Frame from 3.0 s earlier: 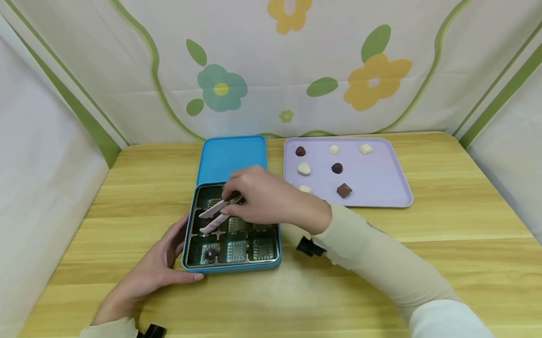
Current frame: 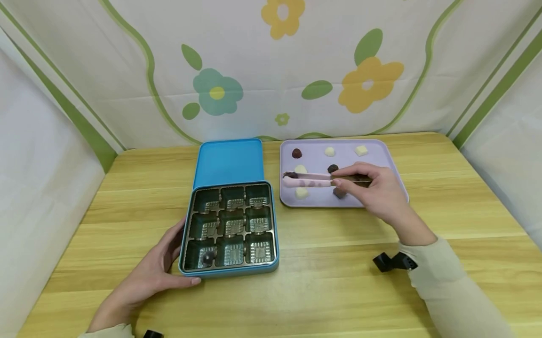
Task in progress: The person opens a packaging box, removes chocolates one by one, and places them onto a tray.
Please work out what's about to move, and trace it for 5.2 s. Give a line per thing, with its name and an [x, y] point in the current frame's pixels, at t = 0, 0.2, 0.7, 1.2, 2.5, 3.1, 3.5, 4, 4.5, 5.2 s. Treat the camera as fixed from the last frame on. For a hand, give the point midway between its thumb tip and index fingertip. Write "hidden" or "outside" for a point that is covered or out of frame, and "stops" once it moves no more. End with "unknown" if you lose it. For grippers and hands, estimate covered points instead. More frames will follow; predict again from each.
pink-tipped metal tongs: [327, 180] [351, 174] [397, 169] [401, 175] [408, 170] [406, 171] [408, 166] [359, 170] [297, 197] [245, 235]
square dark chocolate: [291, 176] [315, 166] [360, 157] [367, 167] stops
right hand: [335, 180] [361, 174] [406, 170] [409, 175] [418, 169] [416, 171] [418, 166] [369, 171] [305, 199] [249, 236]

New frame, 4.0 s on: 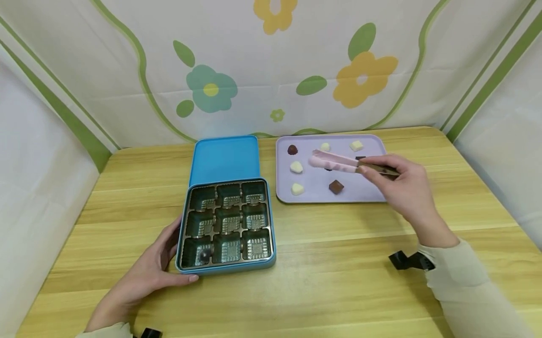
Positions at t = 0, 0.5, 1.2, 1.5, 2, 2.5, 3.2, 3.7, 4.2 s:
pink-tipped metal tongs: [354, 165] [293, 193] [241, 232] [234, 235] [211, 242] [233, 227] [259, 218] [300, 193] [335, 182]
round dark chocolate: [205, 254] [205, 254] hidden hidden hidden [203, 240] [222, 227] [260, 197] [294, 179]
right hand: [363, 166] [301, 195] [246, 233] [235, 236] [207, 245] [237, 226] [267, 215] [309, 192] [345, 180]

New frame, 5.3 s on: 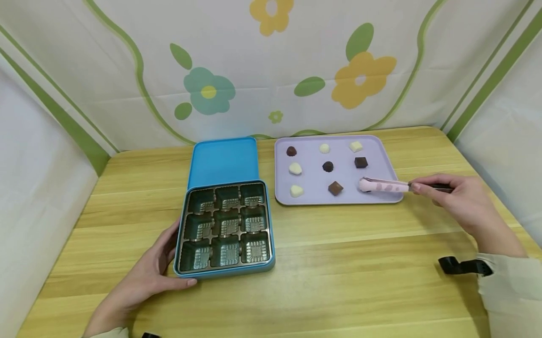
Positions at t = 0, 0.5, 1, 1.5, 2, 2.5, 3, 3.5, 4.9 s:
pink-tipped metal tongs: [405, 187] [412, 183] [417, 180] [414, 182] [414, 176] [372, 189] [344, 211] [345, 217] [344, 218]
right hand: [417, 185] [420, 182] [424, 180] [423, 181] [422, 176] [384, 190] [352, 212] [350, 221] [350, 221]

